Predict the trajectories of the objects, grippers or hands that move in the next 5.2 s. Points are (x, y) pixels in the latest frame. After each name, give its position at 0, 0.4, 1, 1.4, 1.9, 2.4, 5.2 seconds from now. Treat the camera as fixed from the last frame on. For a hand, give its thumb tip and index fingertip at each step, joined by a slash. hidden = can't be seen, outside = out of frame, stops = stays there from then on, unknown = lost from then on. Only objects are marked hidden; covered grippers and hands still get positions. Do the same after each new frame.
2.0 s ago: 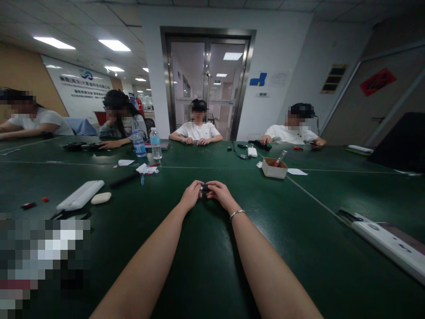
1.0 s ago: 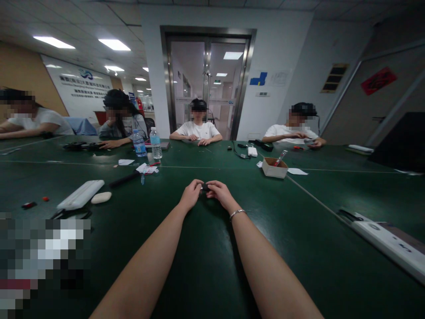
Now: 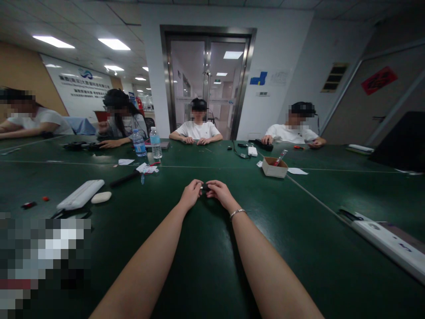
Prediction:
right hand: (208, 186)/(207, 184) (209, 186)/(207, 184) (208, 186)/(207, 184) (208, 186)/(207, 184) (208, 186)/(207, 184) (201, 198)/(203, 192) unknown

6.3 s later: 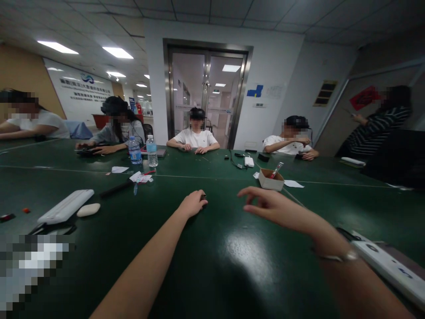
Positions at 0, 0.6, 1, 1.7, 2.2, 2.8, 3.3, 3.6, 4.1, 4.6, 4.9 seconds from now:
left hand: (208, 201)/(207, 199) (196, 191)/(195, 191) (196, 192)/(196, 191) (195, 192)/(193, 191) (195, 192)/(193, 193) (194, 192)/(192, 195) (193, 191)/(191, 198) (192, 190)/(191, 199) (190, 189)/(190, 200) (192, 189)/(191, 200) (195, 194)/(193, 194)
right hand: (248, 209)/(243, 197) (202, 190)/(201, 191) (200, 195)/(201, 191) (201, 194)/(202, 190) (200, 196)/(202, 190) (200, 197)/(201, 191) (200, 198)/(201, 191) (200, 199)/(201, 192) (199, 200)/(200, 192) (199, 199)/(200, 192) (200, 194)/(201, 193)

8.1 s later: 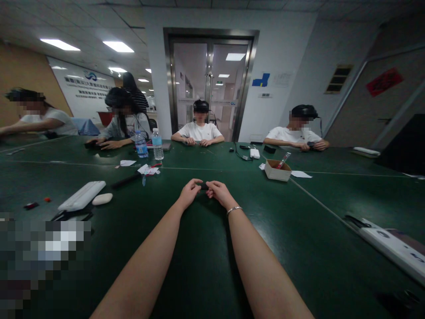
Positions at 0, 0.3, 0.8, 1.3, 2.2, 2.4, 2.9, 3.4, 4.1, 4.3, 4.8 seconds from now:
left hand: (200, 187)/(203, 183) (198, 185)/(201, 182) (199, 186)/(202, 184) (198, 186)/(201, 184) (197, 184)/(200, 183) (197, 184)/(200, 183) (197, 185)/(200, 183) (197, 185)/(200, 184) (199, 182)/(196, 190) stops
right hand: (205, 183)/(206, 186) (204, 192)/(205, 180) (204, 184)/(204, 183) (203, 189)/(205, 181) (204, 189)/(205, 180) (203, 187)/(203, 185) (204, 185)/(204, 182) (202, 190)/(203, 181) (203, 195)/(202, 187) (203, 195)/(202, 187) (204, 189)/(204, 184)

